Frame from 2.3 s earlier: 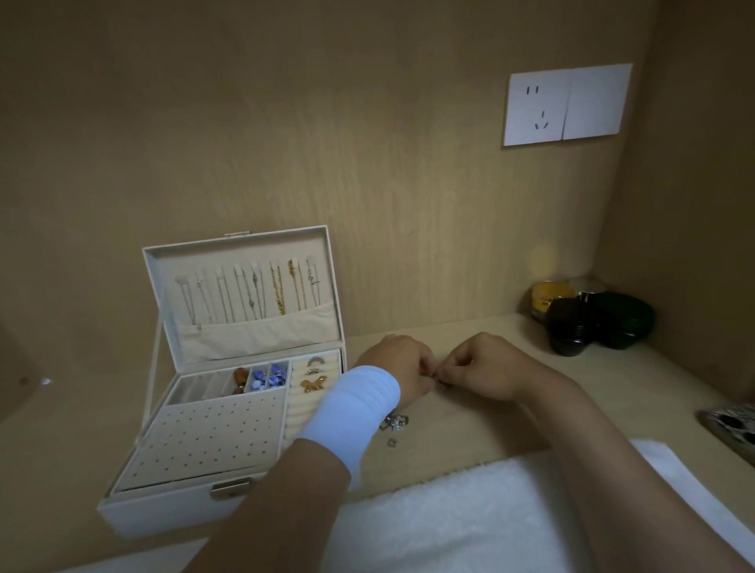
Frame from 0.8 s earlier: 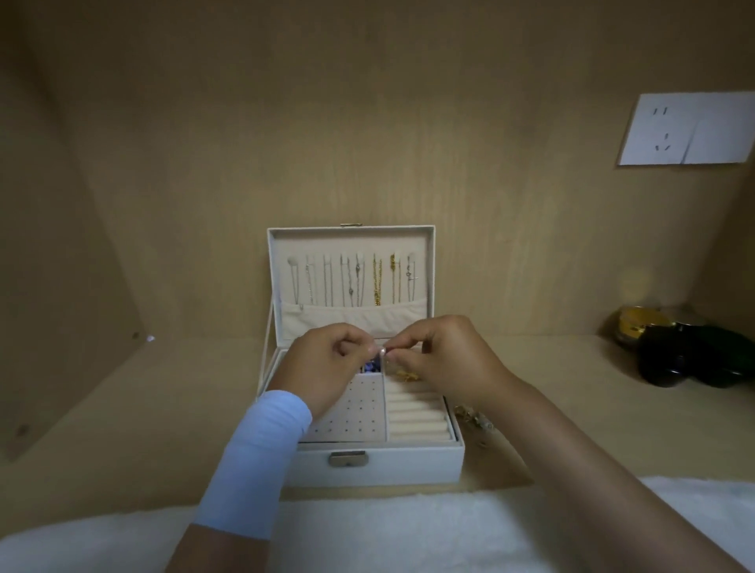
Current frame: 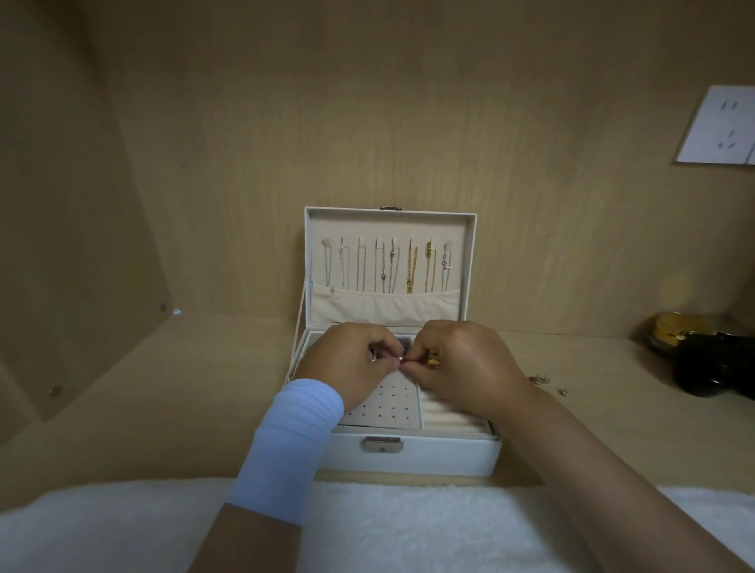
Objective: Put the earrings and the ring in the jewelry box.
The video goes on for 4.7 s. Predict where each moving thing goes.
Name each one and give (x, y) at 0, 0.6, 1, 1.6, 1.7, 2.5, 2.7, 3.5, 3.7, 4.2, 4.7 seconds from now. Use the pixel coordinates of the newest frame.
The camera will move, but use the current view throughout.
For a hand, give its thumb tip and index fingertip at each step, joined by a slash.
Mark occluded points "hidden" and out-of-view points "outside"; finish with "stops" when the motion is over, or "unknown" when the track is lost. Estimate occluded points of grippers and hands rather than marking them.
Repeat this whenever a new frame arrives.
red bow earring: (501, 375) (501, 375) (501, 375) (507, 358) (510, 343) (474, 315) (426, 313) (376, 352) (378, 359) (377, 363) (384, 368)
left hand: (398, 356)/(407, 352) (402, 365)/(405, 362) (462, 340)/(468, 338) (510, 356)/(518, 355) (517, 351)/(523, 344) (467, 314)/(469, 311) (420, 318)/(424, 310) (372, 348)/(378, 348) (375, 355)/(380, 355) (374, 360)/(380, 359) (382, 365)/(381, 362)
right hand: (400, 367)/(408, 366) (432, 356)/(410, 353) (531, 357)/(518, 351) (512, 359)/(513, 364) (518, 346)/(515, 349) (479, 324)/(474, 309) (431, 321)/(428, 306) (374, 357)/(375, 353) (377, 363)/(378, 360) (378, 360)/(384, 364) (402, 345)/(391, 349)

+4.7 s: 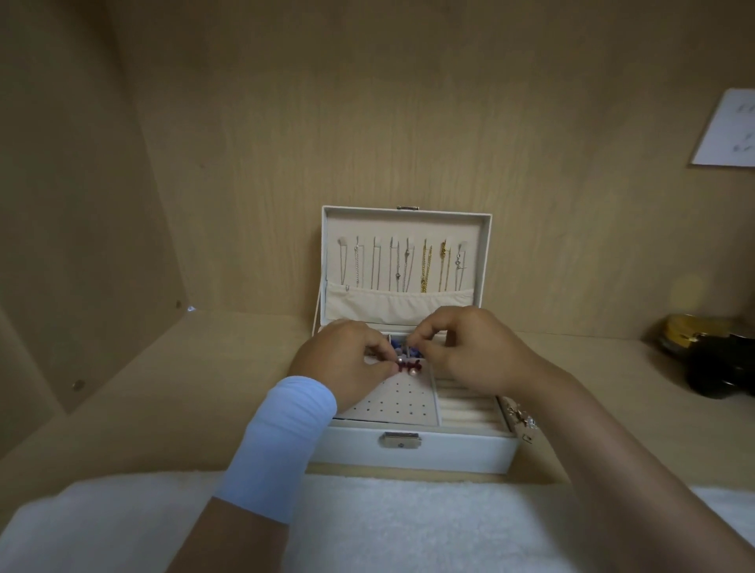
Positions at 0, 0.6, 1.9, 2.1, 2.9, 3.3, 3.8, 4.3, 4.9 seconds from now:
gold ring: hidden (532, 382) (471, 349) (460, 373) (462, 383) hidden hidden hidden hidden
silver ring: hidden hidden hidden hidden hidden hidden hidden (555, 367) (542, 384)
gold openwork earring: hidden hidden hidden hidden hidden hidden hidden (574, 383) (582, 463)
left hand: (399, 362)/(398, 360) (541, 358)/(540, 361) (477, 354)/(479, 348) (465, 375)/(467, 370) (464, 381)/(466, 381) (516, 359)/(517, 360) (525, 365)/(532, 361) (551, 374)/(554, 352) (543, 383)/(545, 359)
right hand: (419, 342)/(409, 347) (545, 374)/(537, 367) (481, 349)/(475, 342) (468, 370)/(462, 364) (476, 377)/(466, 373) (536, 381)/(535, 382) (532, 397)/(526, 386) (553, 363)/(547, 368) (548, 376)/(542, 377)

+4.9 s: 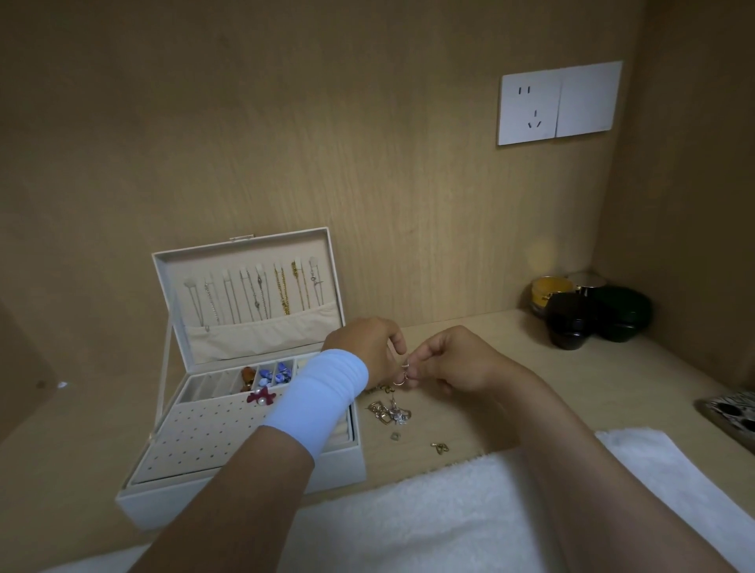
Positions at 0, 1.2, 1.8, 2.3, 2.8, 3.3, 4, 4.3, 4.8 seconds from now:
silver ring: (399, 380) (248, 366) (276, 367) (303, 407) (308, 426) (304, 428) (298, 430) stops
square silver earring: (406, 369) (249, 422) (249, 423) (249, 423) (249, 423) (249, 423) (230, 368) (212, 360) (170, 421)
left hand: (405, 378)/(403, 355) (252, 359)/(259, 352) (281, 372)/(283, 366) (315, 412)/(311, 404) (315, 420)/(319, 418) (246, 410)/(252, 410) (232, 374)/(231, 366) (207, 359)/(217, 363) (169, 416)/(162, 383)
right hand: (409, 370)/(406, 372) (258, 413)/(259, 413) (288, 379)/(278, 357) (309, 410)/(306, 400) (319, 423)/(314, 423) (270, 406)/(258, 405) (235, 369)/(228, 371) (207, 367)/(206, 355) (165, 415)/(174, 416)

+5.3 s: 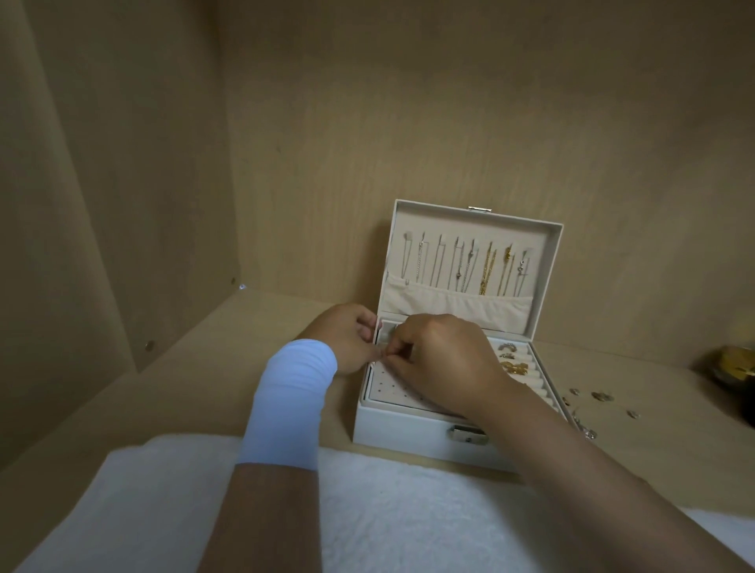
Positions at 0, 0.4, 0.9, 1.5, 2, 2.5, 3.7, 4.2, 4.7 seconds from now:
silver stud earring: hidden hidden hidden hidden hidden (620, 363) hidden (428, 316) (428, 304)
greenish gold earring: (602, 397) (602, 397) (602, 397) (602, 397) (608, 388) (629, 370) (493, 366) (444, 394) (444, 394)
left hand: (380, 353)/(382, 331) (377, 351)/(385, 331) (376, 332)/(374, 304) (529, 344)/(538, 341) (608, 380)/(607, 376) (623, 380)/(630, 371) (466, 318)/(475, 304) (420, 326)/(431, 313) (421, 310)/(426, 310)
right hand: (384, 353)/(388, 357) (388, 355)/(394, 363) (398, 361)/(380, 364) (606, 347)/(594, 348) (612, 390)/(596, 384) (623, 371)/(624, 375) (497, 356)/(497, 361) (442, 335)/(440, 335) (431, 316)/(427, 292)

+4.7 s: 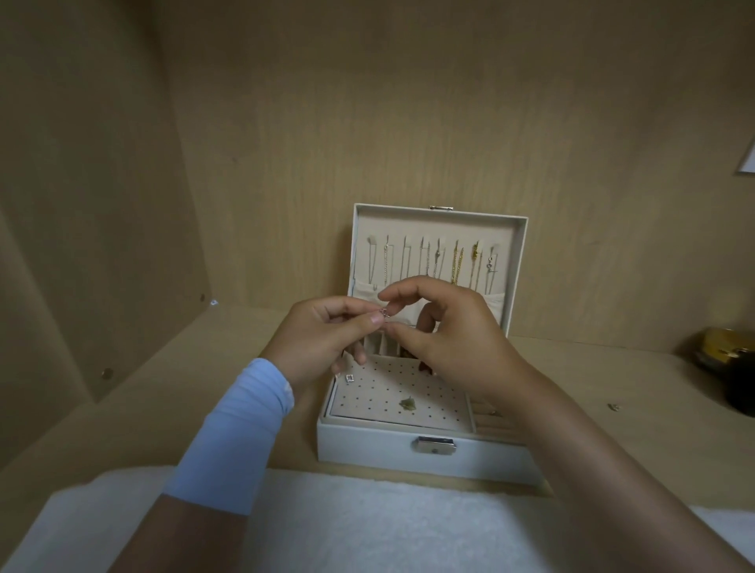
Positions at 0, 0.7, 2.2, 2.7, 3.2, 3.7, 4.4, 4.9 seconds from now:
silver stud earring: (385, 312) (390, 303) (365, 373) (375, 380) stops
greenish gold earring: (407, 404) (407, 404) hidden (403, 408) (384, 335) (376, 318) (372, 321) (352, 345)
left hand: (379, 318)/(385, 318) (379, 315)/(391, 303) (360, 375)/(371, 364) (364, 356)/(377, 353) (379, 339)/(388, 320) (374, 327)/(372, 310) (365, 324)/(374, 325) (345, 341)/(344, 317)
right hand: (389, 324)/(381, 300) (390, 311)/(393, 293) (372, 378)/(371, 383) (400, 415)/(394, 396) (386, 340)/(380, 336) (385, 321)/(379, 324) (370, 328)/(372, 317) (358, 339)/(353, 340)

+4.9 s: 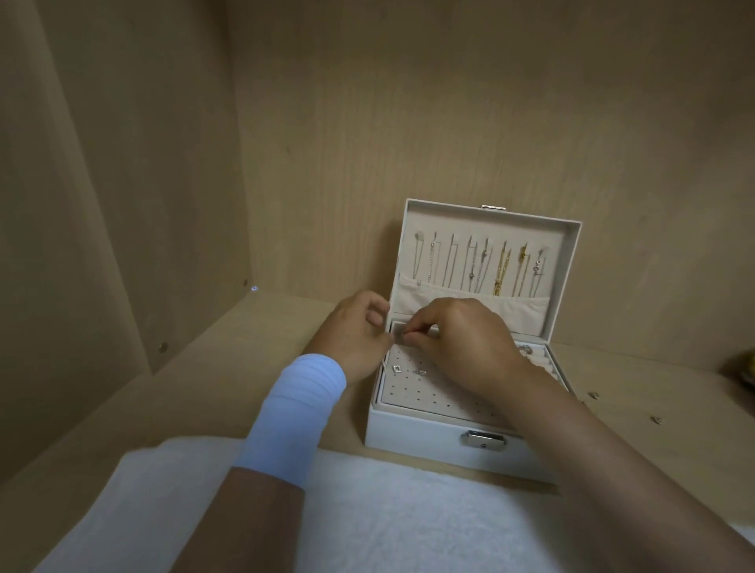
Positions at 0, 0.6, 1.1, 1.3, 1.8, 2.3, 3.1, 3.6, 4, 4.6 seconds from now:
greenish gold earring: (398, 337) (396, 346) (398, 348) (396, 350) (394, 351) (393, 352) (393, 352) hidden hidden hidden
small metal stud earring: (656, 419) (656, 419) (656, 419) (656, 419) hidden hidden (642, 395) (566, 350) (482, 347) (444, 374)
small silver earring: (593, 395) (593, 395) (593, 395) (593, 395) hidden hidden hidden (527, 323) (449, 364) (422, 333)
left hand: (392, 333)/(392, 309) (387, 336)/(393, 315) (389, 340)/(397, 329) (391, 339)/(402, 346) (463, 329)/(475, 322) (614, 379)/(620, 384) (609, 378)/(612, 387) (538, 328)/(537, 325) (452, 373)/(458, 365) (426, 337)/(433, 331)
right hand: (406, 331)/(400, 332) (398, 347)/(402, 351) (409, 346)/(392, 347) (415, 349)/(395, 351) (545, 324)/(527, 320) (659, 409)/(647, 407) (650, 399)/(640, 396) (562, 352)/(550, 346) (483, 346)/(472, 347) (445, 378)/(440, 382)

